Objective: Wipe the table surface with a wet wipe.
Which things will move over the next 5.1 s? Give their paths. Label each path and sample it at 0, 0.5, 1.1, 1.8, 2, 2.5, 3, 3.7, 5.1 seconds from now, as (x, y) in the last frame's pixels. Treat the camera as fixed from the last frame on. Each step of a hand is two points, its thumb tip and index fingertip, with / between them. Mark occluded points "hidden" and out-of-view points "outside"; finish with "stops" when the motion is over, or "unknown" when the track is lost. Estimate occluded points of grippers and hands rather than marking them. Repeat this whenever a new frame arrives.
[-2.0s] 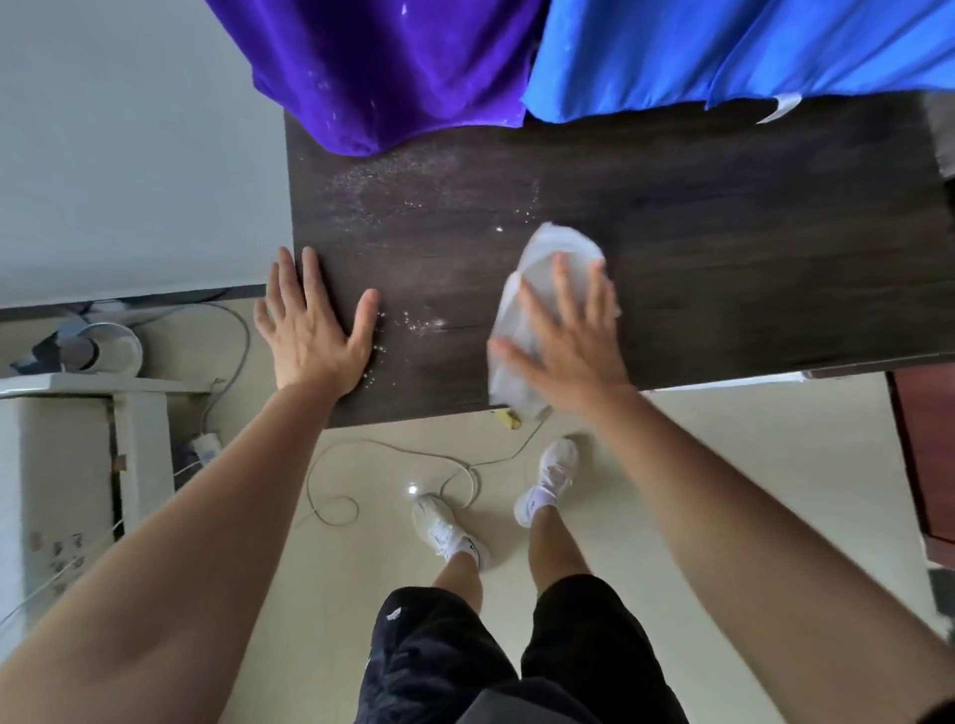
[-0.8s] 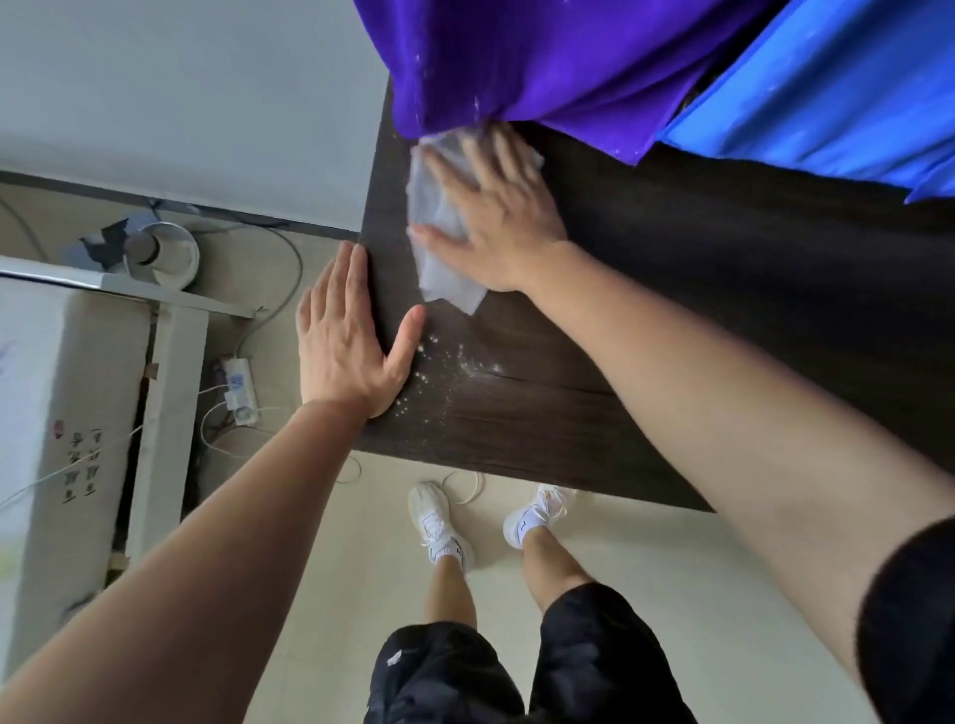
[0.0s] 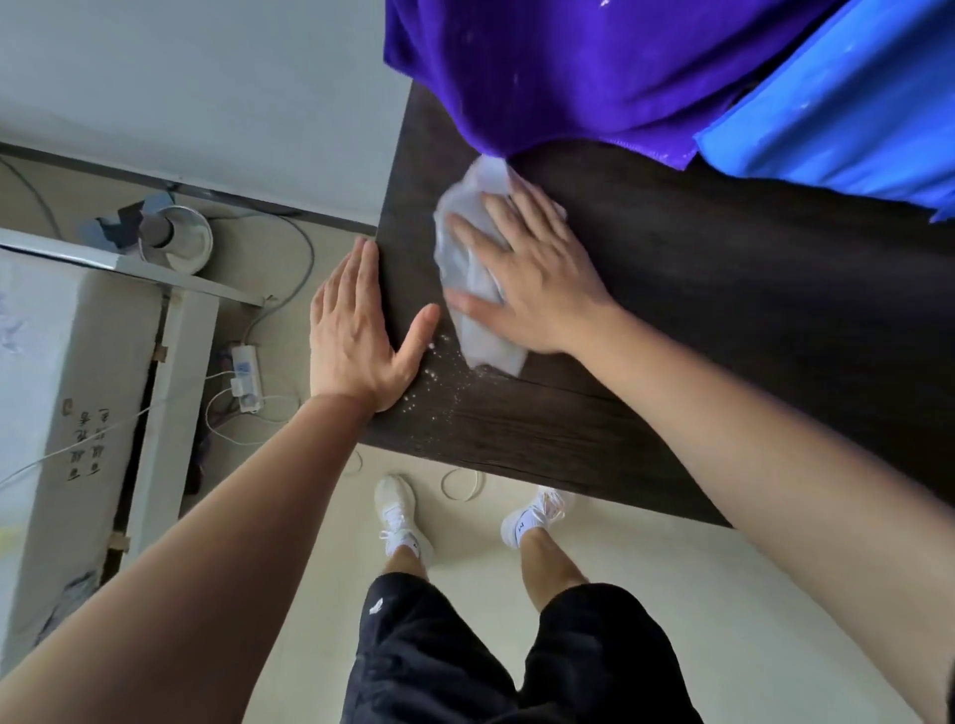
white wet wipe: (492, 261) (536, 367) (590, 343) (399, 358) (562, 404) (556, 359) (876, 496) outside outside
left hand: (430, 302)/(367, 246) (395, 297)/(373, 243) (360, 298)/(373, 257) (303, 266)/(307, 210) (427, 270)/(418, 209) (466, 304)/(452, 237) (679, 429)/(679, 344) outside outside
right hand: (455, 291)/(460, 214) (474, 382)/(524, 314) (554, 350)/(620, 297) (352, 394)/(382, 319) (521, 444)/(574, 383) (507, 373)/(581, 326) (832, 508)/(923, 481) outside outside

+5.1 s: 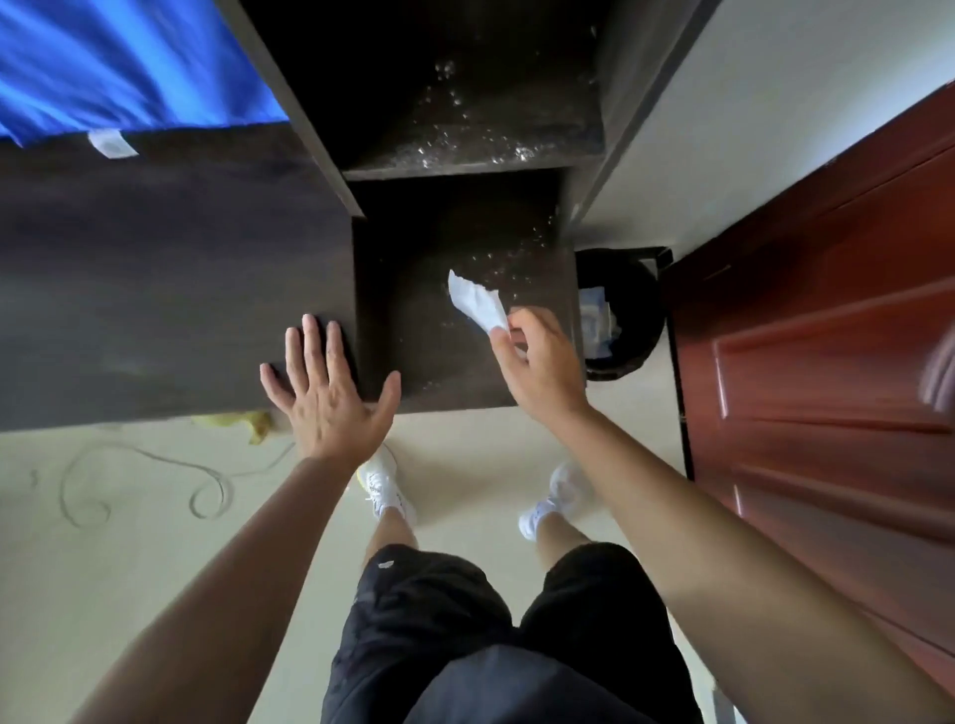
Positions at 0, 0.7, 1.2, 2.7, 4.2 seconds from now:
white wet wipe: (480, 303) (501, 335) (518, 253) (488, 253) (423, 259)
left hand: (389, 373)/(328, 329) (472, 392)/(438, 349) (464, 378)/(434, 334) (465, 379)/(438, 339) (436, 442)/(418, 405)
right hand: (501, 327)/(505, 335) (509, 367)/(497, 340) (499, 290)/(503, 258) (482, 284)/(469, 259) (399, 296)/(389, 271)

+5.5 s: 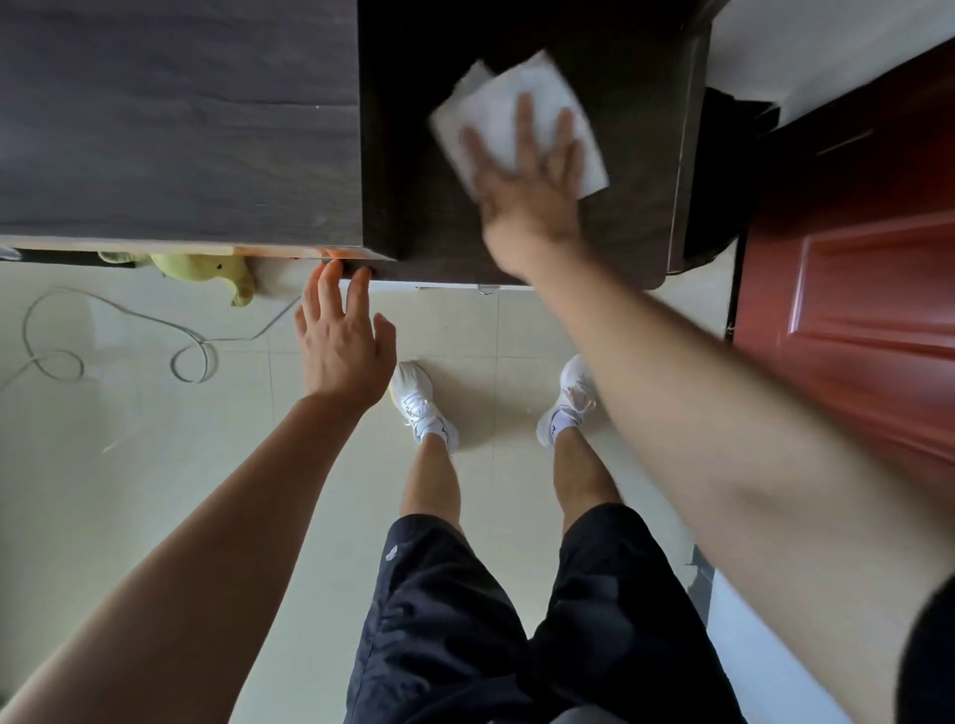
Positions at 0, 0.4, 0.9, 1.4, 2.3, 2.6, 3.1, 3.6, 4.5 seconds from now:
white wet wipe: (518, 127) (634, 198) (491, 250) (421, 259) (613, 241) (588, 224) outside outside outside
left hand: (377, 317)/(357, 275) (386, 321)/(359, 277) (372, 337)/(355, 279) (318, 336)/(293, 281) (409, 332)/(399, 276) (453, 338)/(445, 282) (427, 130)/(407, 28) (437, 79)/outside (437, 69)/outside
right hand: (488, 182)/(470, 123) (621, 250)/(605, 213) (497, 299)/(466, 266) (403, 304)/(379, 252) (569, 312)/(585, 238) (528, 292)/(558, 219) (580, 66)/outside outside outside

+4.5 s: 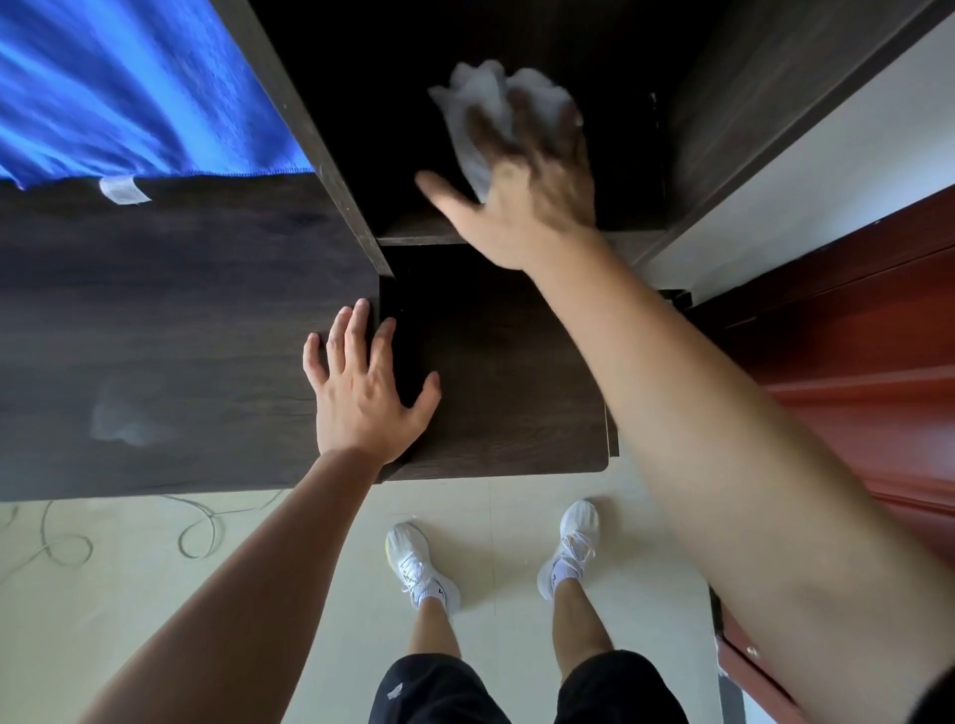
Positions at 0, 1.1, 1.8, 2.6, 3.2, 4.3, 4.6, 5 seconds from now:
white wet wipe: (503, 119) (408, 120) (508, 129) (551, 169) (494, 165) (740, 397) (681, 370) (659, 381)
left hand: (429, 369)/(382, 320) (432, 373)/(380, 322) (419, 364)/(385, 334) (420, 365)/(392, 343) (426, 367)/(397, 345) (632, 431)/(611, 371) (607, 430)/(588, 374) (609, 430)/(589, 374)
right hand: (430, 188)/(472, 106) (324, 287)/(374, 129) (426, 188)/(469, 120) (472, 234)/(524, 165) (456, 214)/(481, 167) (688, 426)/(739, 390) (643, 398)/(667, 366) (664, 412)/(685, 378)

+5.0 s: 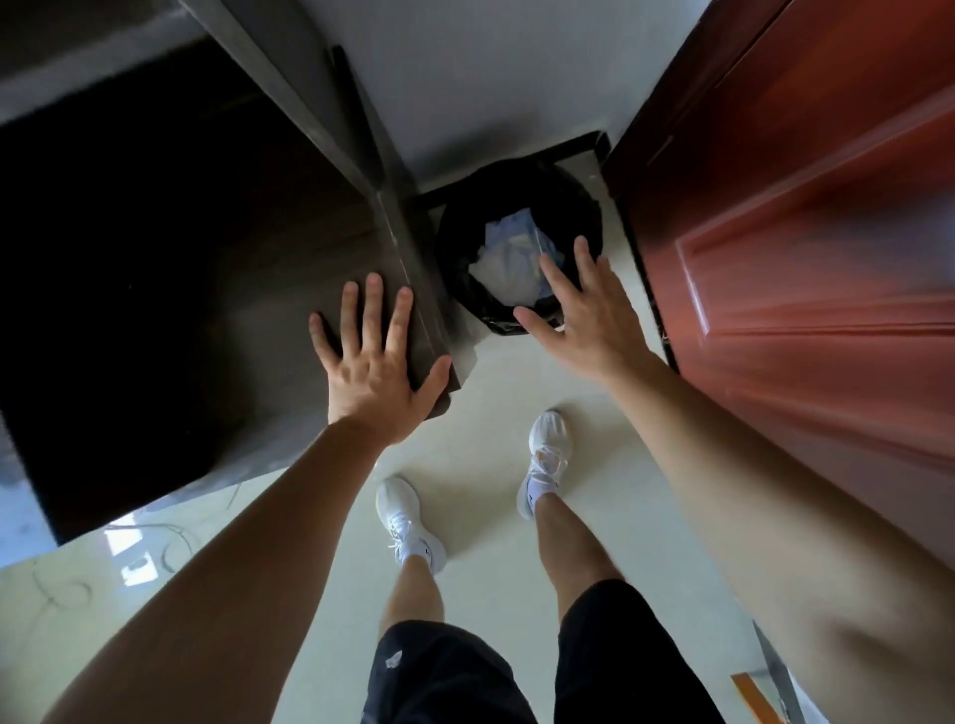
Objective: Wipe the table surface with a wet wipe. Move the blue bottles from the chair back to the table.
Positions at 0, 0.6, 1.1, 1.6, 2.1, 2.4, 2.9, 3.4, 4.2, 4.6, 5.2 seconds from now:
left hand: (443, 357)/(399, 290) (570, 566)/(582, 443) outside outside outside outside outside outside unknown
right hand: (519, 310)/(548, 254) (705, 687)/(799, 616) outside outside outside outside outside outside unknown

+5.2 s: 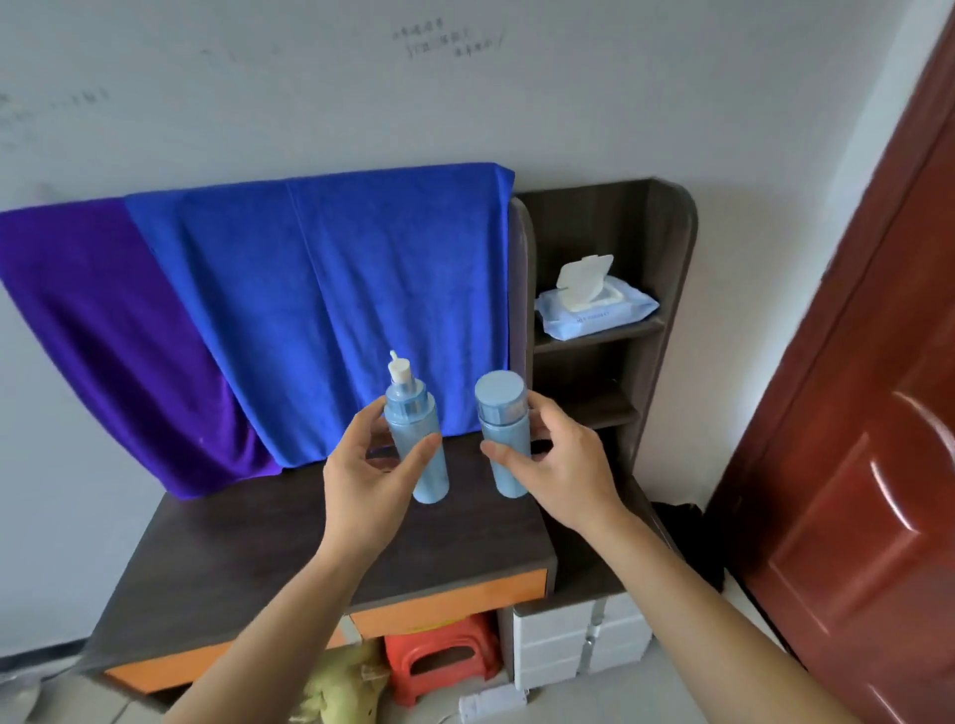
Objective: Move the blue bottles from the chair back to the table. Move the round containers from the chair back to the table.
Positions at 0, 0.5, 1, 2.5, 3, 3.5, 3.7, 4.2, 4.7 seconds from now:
blue bottle with white pump: (415, 436) (388, 380) (445, 398) (471, 415) hidden hidden hidden hidden hidden
blue bottle with flat cap: (504, 431) (444, 368) (472, 386) (494, 410) hidden hidden hidden hidden hidden
left hand: (435, 440)/(405, 399) (408, 399)/(392, 376) (456, 429)/(446, 406) (715, 539)/(717, 467) unknown
right hand: (485, 444)/(513, 390) (447, 396)/(471, 375) (472, 424)/(490, 409) (835, 664)/(930, 640) unknown

